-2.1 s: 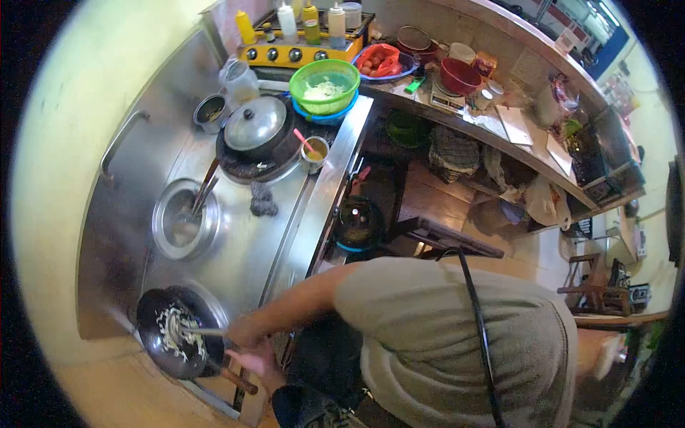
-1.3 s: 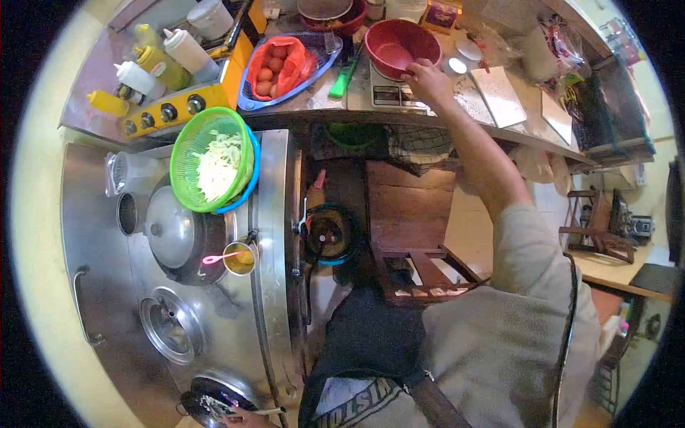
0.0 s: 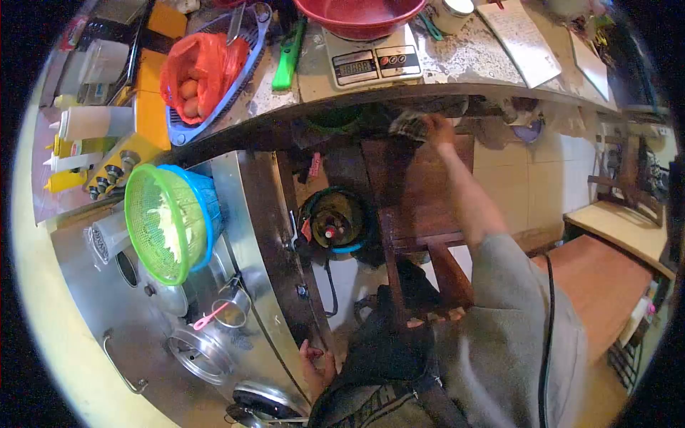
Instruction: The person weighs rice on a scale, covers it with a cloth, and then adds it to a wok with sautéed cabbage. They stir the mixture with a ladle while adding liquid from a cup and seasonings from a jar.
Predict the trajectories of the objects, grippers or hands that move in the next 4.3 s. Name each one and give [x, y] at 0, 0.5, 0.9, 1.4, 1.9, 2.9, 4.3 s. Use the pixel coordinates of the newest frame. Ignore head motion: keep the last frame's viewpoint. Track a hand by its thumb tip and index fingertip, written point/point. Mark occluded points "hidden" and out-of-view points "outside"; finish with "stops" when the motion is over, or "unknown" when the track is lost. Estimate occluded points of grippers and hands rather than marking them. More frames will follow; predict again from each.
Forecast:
checkered cloth: [415, 124] [489, 182] [457, 247] stops
green basin of rice: hidden [427, 119] [419, 114] [428, 135] [413, 186] [410, 198] [410, 140]
white rice paddle: hidden hidden hidden [420, 135] [420, 135] [428, 191] [450, 54]
left hand: [321, 352]/[304, 344] [331, 354]/[309, 342] [328, 355]/[309, 344] [356, 293]/[344, 278] [390, 225]/[368, 217] [380, 250]/[376, 231] [370, 234]/[357, 194]
right hand: [430, 121]/[429, 118] [510, 178]/[494, 165] [431, 128]/[425, 140] [464, 157]/[460, 155] [451, 185]/[453, 171] [434, 193]/[420, 174] [481, 81]/[443, 16]

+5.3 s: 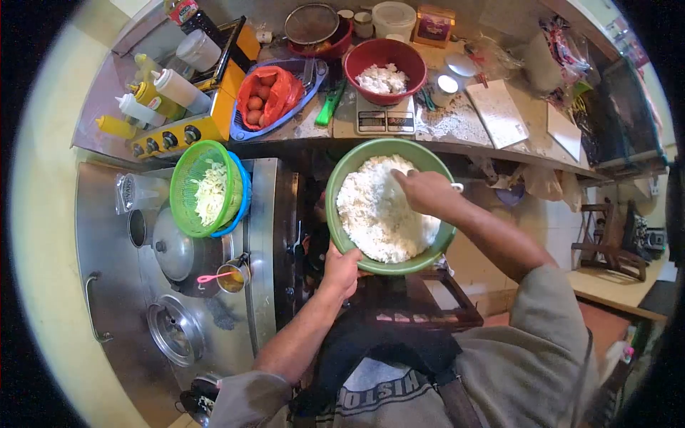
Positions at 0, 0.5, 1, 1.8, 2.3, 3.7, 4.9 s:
green basin of rice: [392, 207] [380, 211] [389, 204] [390, 200] [394, 224] [396, 214] [385, 217]
white rice paddle: [420, 189] [381, 202] [385, 195] [402, 61] [384, 220] [387, 215] [407, 216]
right hand: [414, 190]/[397, 173] [382, 215]/[371, 189] [376, 219]/[369, 177] [413, 83]/[393, 54] [393, 229]/[375, 208] [382, 232]/[377, 203] [394, 77]/[395, 73]

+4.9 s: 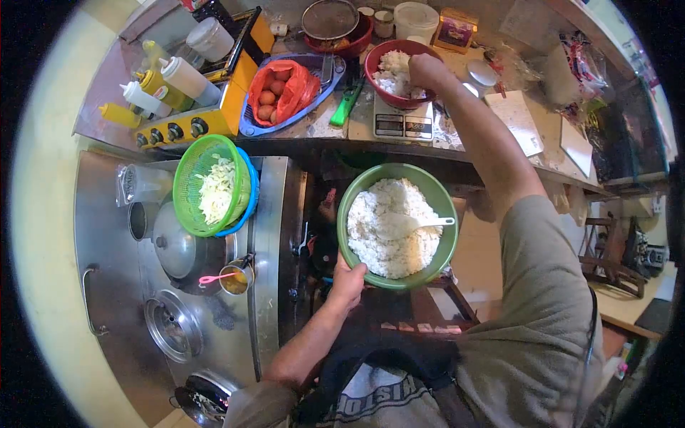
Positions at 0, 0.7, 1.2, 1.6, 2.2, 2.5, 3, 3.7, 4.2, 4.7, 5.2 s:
checkered cloth: [443, 268] [443, 268] [443, 268] [443, 268] [413, 262] [426, 254] [428, 266] [427, 268] [441, 222] [437, 234] [412, 215]
green basin of rice: [397, 226] [402, 224] [408, 227] [411, 226] [416, 214] [420, 214] [420, 214] [420, 214] [420, 214] [420, 214] [412, 212]
left hand: [366, 266]/[356, 239] [371, 265]/[362, 236] [373, 266]/[366, 239] [378, 255]/[372, 234] [388, 236]/[384, 222] [412, 272]/[408, 245] [410, 287]/[410, 275] [375, 246]/[379, 246] [437, 269]/[440, 263] [400, 246]/[398, 230] [386, 229]/[378, 218]
right hand: [415, 81]/[416, 77] [423, 65]/[425, 57] [418, 68]/[416, 63] [457, 200]/[463, 204] [438, 276]/[437, 273] [439, 282]/[431, 277] [471, 276]/[470, 272] [474, 272]/[479, 271] [445, 251]/[448, 246] [470, 207]/[472, 208] [439, 228]/[442, 230]

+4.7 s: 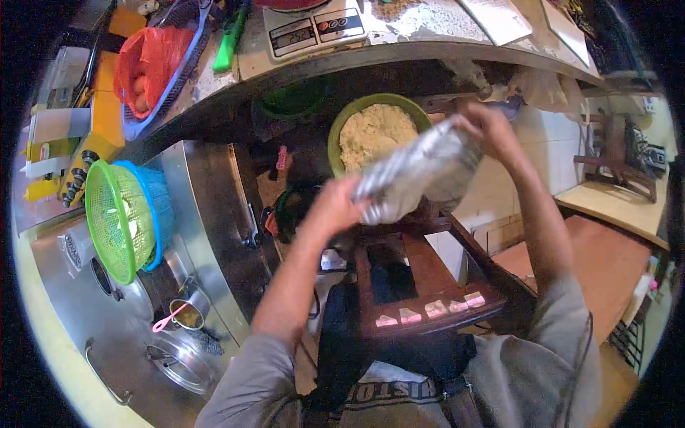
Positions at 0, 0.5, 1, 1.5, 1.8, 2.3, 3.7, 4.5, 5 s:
red plastic bowl: [291, 3] [291, 3] [291, 3] [291, 3] [291, 3] [291, 3] [291, 3] [291, 3] outside
checkered cloth: [417, 173] [380, 149] [390, 126] [375, 122] stops
left hand: [369, 203]/[361, 180] [351, 177]/[337, 166] [335, 152]/[318, 140] [336, 352]/[332, 342] [346, 388]/[344, 378] [342, 422]/[343, 412] outside/[378, 418] [285, 423]/[290, 408] [278, 426]/[287, 414]
right hand: [457, 120]/[460, 120] [420, 156]/[425, 157] [427, 120]/[430, 121] [402, 102]/[404, 100] [366, 196]/[369, 196] [285, 424]/[268, 426] outside outside/[251, 423] outside

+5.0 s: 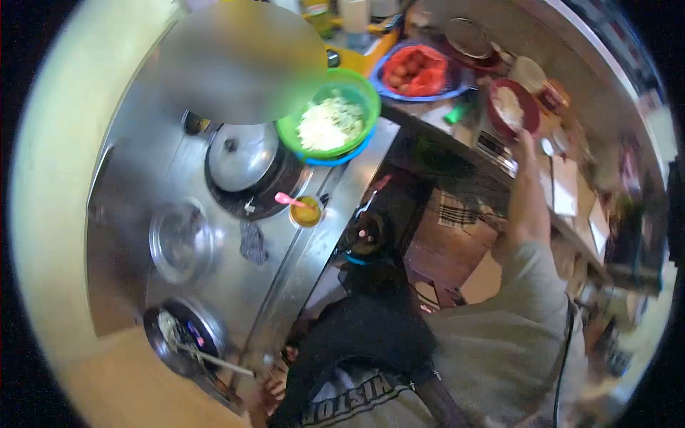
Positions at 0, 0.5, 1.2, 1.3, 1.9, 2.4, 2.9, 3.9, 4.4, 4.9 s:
long metal ladle: [212, 360] [205, 360] [201, 406] [201, 406] [203, 396] [203, 378] [217, 376] [201, 369] [215, 369] [215, 369]
red plastic bowl: [512, 108] [394, 105] [148, 349] [150, 352] [142, 334] [516, 114] [507, 111] stops
pink plastic spoon: [289, 200] [289, 200] [289, 200] [289, 200] [289, 200] [289, 200] [289, 200] [289, 200] [289, 200] [316, 208]
left hand: [250, 356]/[262, 352] [215, 362]/[223, 359] [218, 421]/[220, 418] [218, 421]/[220, 418] [219, 408]/[226, 412] [209, 375]/[220, 382] [230, 386]/[236, 383] [257, 406]/[257, 394] [281, 344]/[272, 325] [319, 223]/[293, 195]
right hand: [517, 125]/[512, 121] [448, 147]/[436, 139] [158, 344]/[139, 347] [158, 346]/[139, 348] [160, 332]/[135, 316] [518, 134]/[522, 129] [389, 214]/[382, 208] [230, 385]/[215, 374] [247, 224]/[234, 200] [322, 209]/[324, 206]

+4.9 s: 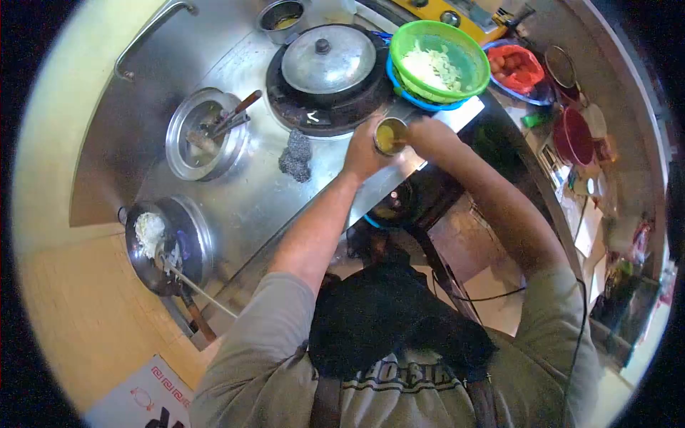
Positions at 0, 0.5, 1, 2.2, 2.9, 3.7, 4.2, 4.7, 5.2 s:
metal cup: [390, 136] [193, 215] [143, 250] [137, 244] [131, 247] [125, 251] [333, 169] [374, 136] [374, 141]
pink plastic spoon: [399, 140] [199, 215] [136, 252] [125, 250] [118, 259] [129, 247] [345, 189] [397, 134] [396, 148]
left hand: [397, 155]/[385, 116] [203, 232]/[167, 213] [147, 261]/[128, 244] [145, 252]/[125, 238] [142, 251]/[119, 243] [141, 248]/[117, 247] [357, 189]/[316, 154] [392, 154]/[366, 125] [395, 192]/[346, 155]
right hand: [412, 141]/[412, 140] [209, 207]/[206, 203] [140, 241]/[139, 242] [132, 243]/[133, 240] [127, 248]/[126, 245] [212, 251]/[208, 230] [433, 412]/[412, 378] [488, 397]/[471, 371] [430, 312]/[418, 288]

